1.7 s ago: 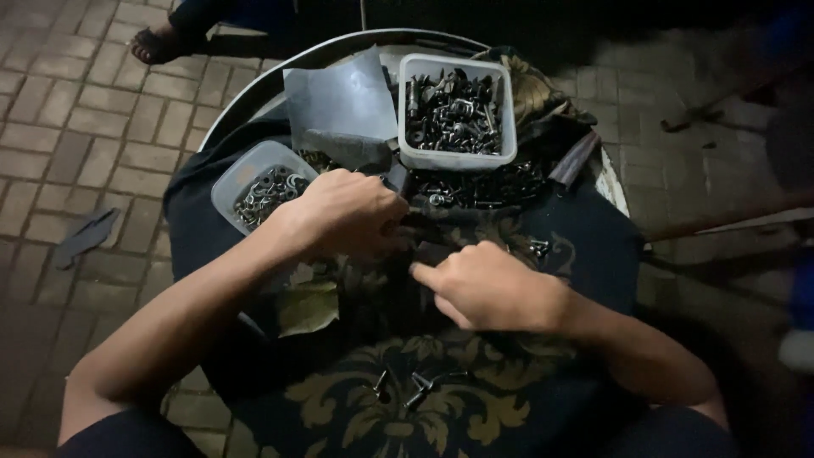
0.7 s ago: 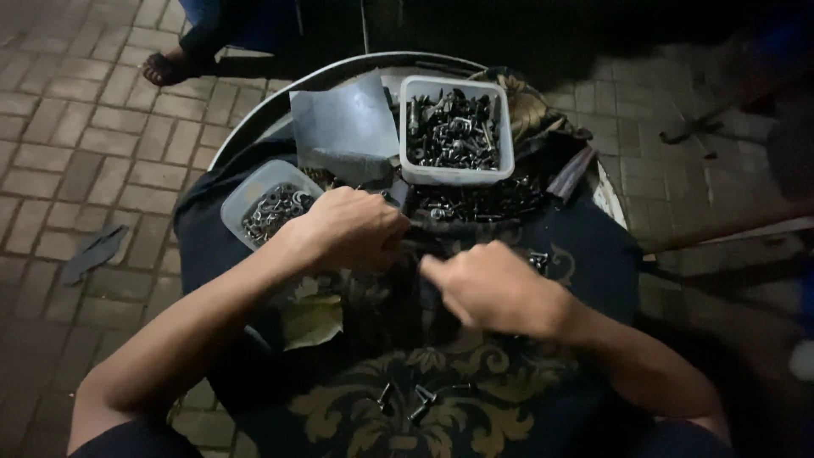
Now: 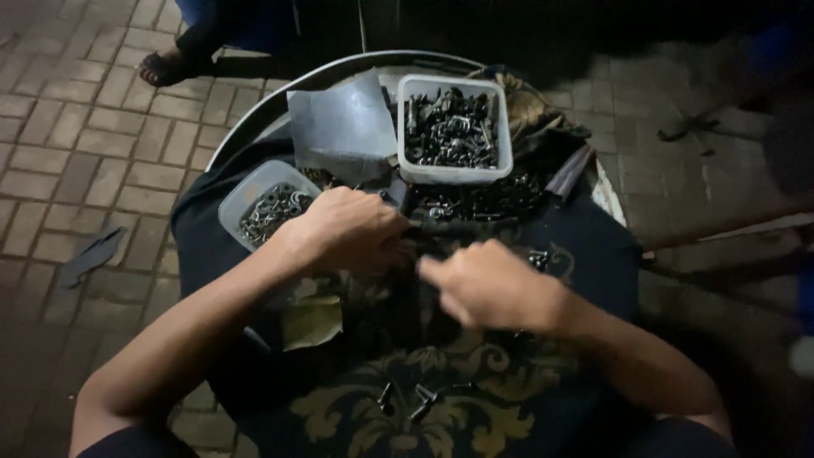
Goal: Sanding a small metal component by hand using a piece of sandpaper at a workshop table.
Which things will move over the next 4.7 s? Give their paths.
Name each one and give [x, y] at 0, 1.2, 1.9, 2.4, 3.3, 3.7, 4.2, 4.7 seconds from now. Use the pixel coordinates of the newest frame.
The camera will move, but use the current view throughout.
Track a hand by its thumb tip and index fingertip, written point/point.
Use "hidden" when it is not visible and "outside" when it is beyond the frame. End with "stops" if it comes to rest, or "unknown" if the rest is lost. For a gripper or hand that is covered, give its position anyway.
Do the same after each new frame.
small folded piece of sandpaper: [435, 257] [448, 254] [447, 260] [446, 269] [450, 251] [448, 255] [448, 259] [453, 254]
right hand: [449, 298]/[422, 269] [451, 290]/[437, 269] [459, 283]/[440, 256] [463, 270]/[442, 240] [452, 285]/[434, 262] [457, 289]/[436, 262] [449, 307]/[433, 283] [451, 293]/[433, 275]

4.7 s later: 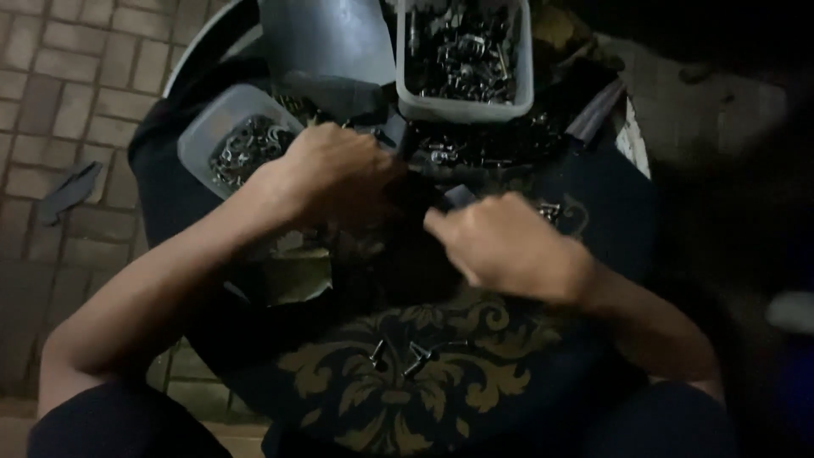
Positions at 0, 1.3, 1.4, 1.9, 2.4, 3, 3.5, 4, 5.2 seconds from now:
small folded piece of sandpaper: [457, 200] [483, 191] [481, 183] [467, 200] [465, 226] [462, 254] hidden hidden hidden
left hand: [389, 199]/[359, 195] [396, 212]/[368, 195] [391, 206]/[367, 195] [415, 223]/[414, 198] stops
right hand: [453, 244]/[433, 222] [489, 220]/[488, 200] [487, 220]/[482, 200] [458, 237]/[451, 221] [448, 257]/[446, 236] [454, 241]/[453, 215] [441, 260]/[439, 236] [442, 260]/[442, 235] [455, 241]/[447, 215]

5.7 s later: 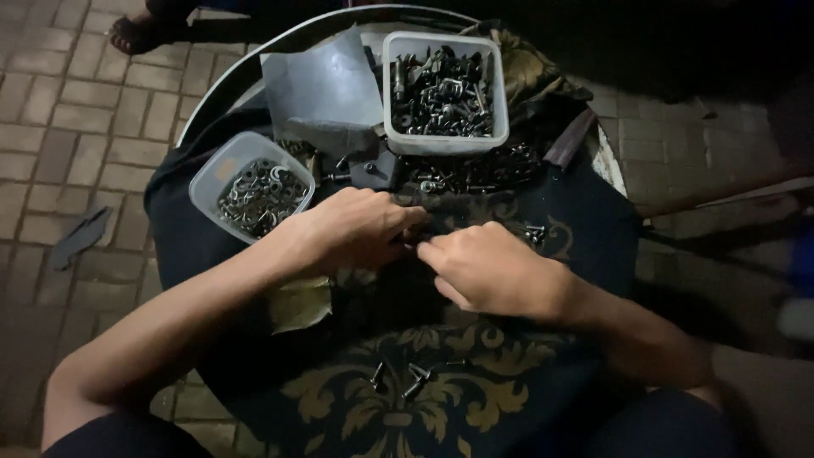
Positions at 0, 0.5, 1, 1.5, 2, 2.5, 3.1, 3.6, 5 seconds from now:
small folded piece of sandpaper: hidden hidden [454, 275] [451, 263] [451, 263] [451, 263] [436, 252] [522, 170] [474, 185]
small metal bolt: [407, 237] [409, 237] [423, 221] [441, 199] [466, 168] [452, 184] [441, 168] [454, 177] [454, 200]
left hand: [406, 250]/[412, 222] [410, 248]/[410, 230] [409, 250]/[409, 227] [409, 248]/[414, 225] [441, 186]/[461, 155] [454, 202]/[450, 171] [443, 176]/[440, 152] [449, 192]/[441, 168] [422, 201]/[448, 201]
right hand: [440, 282]/[439, 262] [442, 263]/[440, 254] [457, 253]/[447, 233] [460, 234]/[454, 214] [463, 190]/[484, 168] [467, 209]/[469, 180] [439, 253]/[430, 238] [499, 158]/[514, 151] [468, 222]/[465, 201]

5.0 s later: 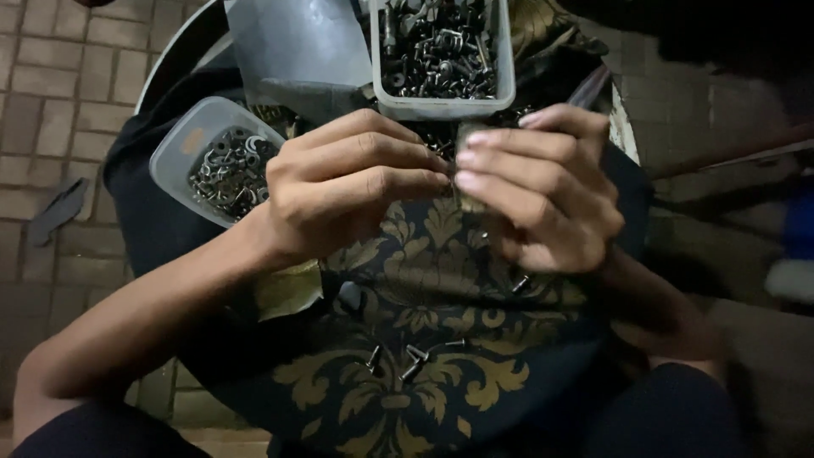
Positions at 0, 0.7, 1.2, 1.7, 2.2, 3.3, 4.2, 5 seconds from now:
small folded piece of sandpaper: [476, 165] [474, 176] [482, 175] [479, 172] [482, 173] [480, 183] [480, 177] [475, 204]
left hand: [414, 187]/[444, 183] [424, 191]/[447, 190] [414, 195]/[442, 195] [427, 194]/[443, 194] [420, 200]/[450, 190] [426, 207]/[448, 197] [430, 219]/[453, 203] [420, 217]/[446, 205]
right hand: [468, 206]/[464, 180] [465, 215]/[460, 206] [469, 225]/[464, 206] [469, 212]/[463, 196] [479, 211]/[463, 193] [468, 217]/[462, 213] [485, 217]/[464, 205] [482, 249]/[464, 239]

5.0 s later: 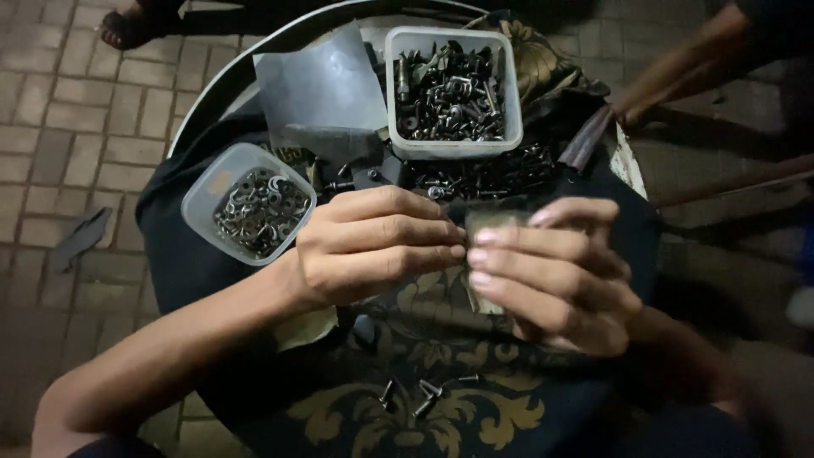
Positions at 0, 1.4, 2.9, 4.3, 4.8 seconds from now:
small folded piece of sandpaper: [490, 254] [490, 245] [491, 236] [495, 241] [498, 254]
left hand: [438, 267]/[462, 253] [462, 272]/[460, 262] [453, 268]/[455, 263] [445, 235]/[460, 240] [448, 239]/[464, 250]
right hand: [496, 295]/[478, 285] [508, 285]/[470, 266] [535, 273]/[488, 278] [490, 279]/[477, 260] [489, 282]/[477, 267]

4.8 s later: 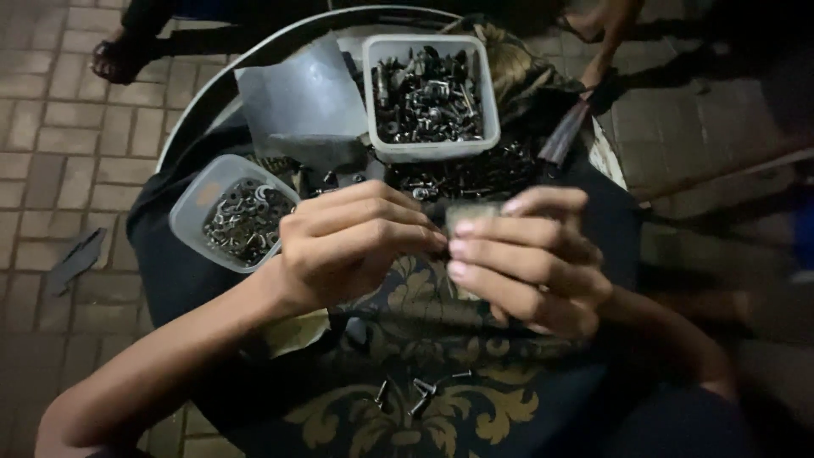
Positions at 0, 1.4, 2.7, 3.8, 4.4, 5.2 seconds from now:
small folded piece of sandpaper: [472, 244] [469, 238] [472, 244] [475, 229] [474, 226] [480, 220]
left hand: [419, 232]/[438, 242] [414, 234]/[434, 243] [416, 242]/[431, 248] [407, 220]/[434, 238] [423, 230]/[432, 241] [427, 236]/[433, 242]
right hand: [465, 272]/[453, 258] [457, 264]/[452, 267] [458, 259]/[455, 262] [465, 258]/[453, 262] [453, 251]/[450, 271] [457, 248]/[455, 264]

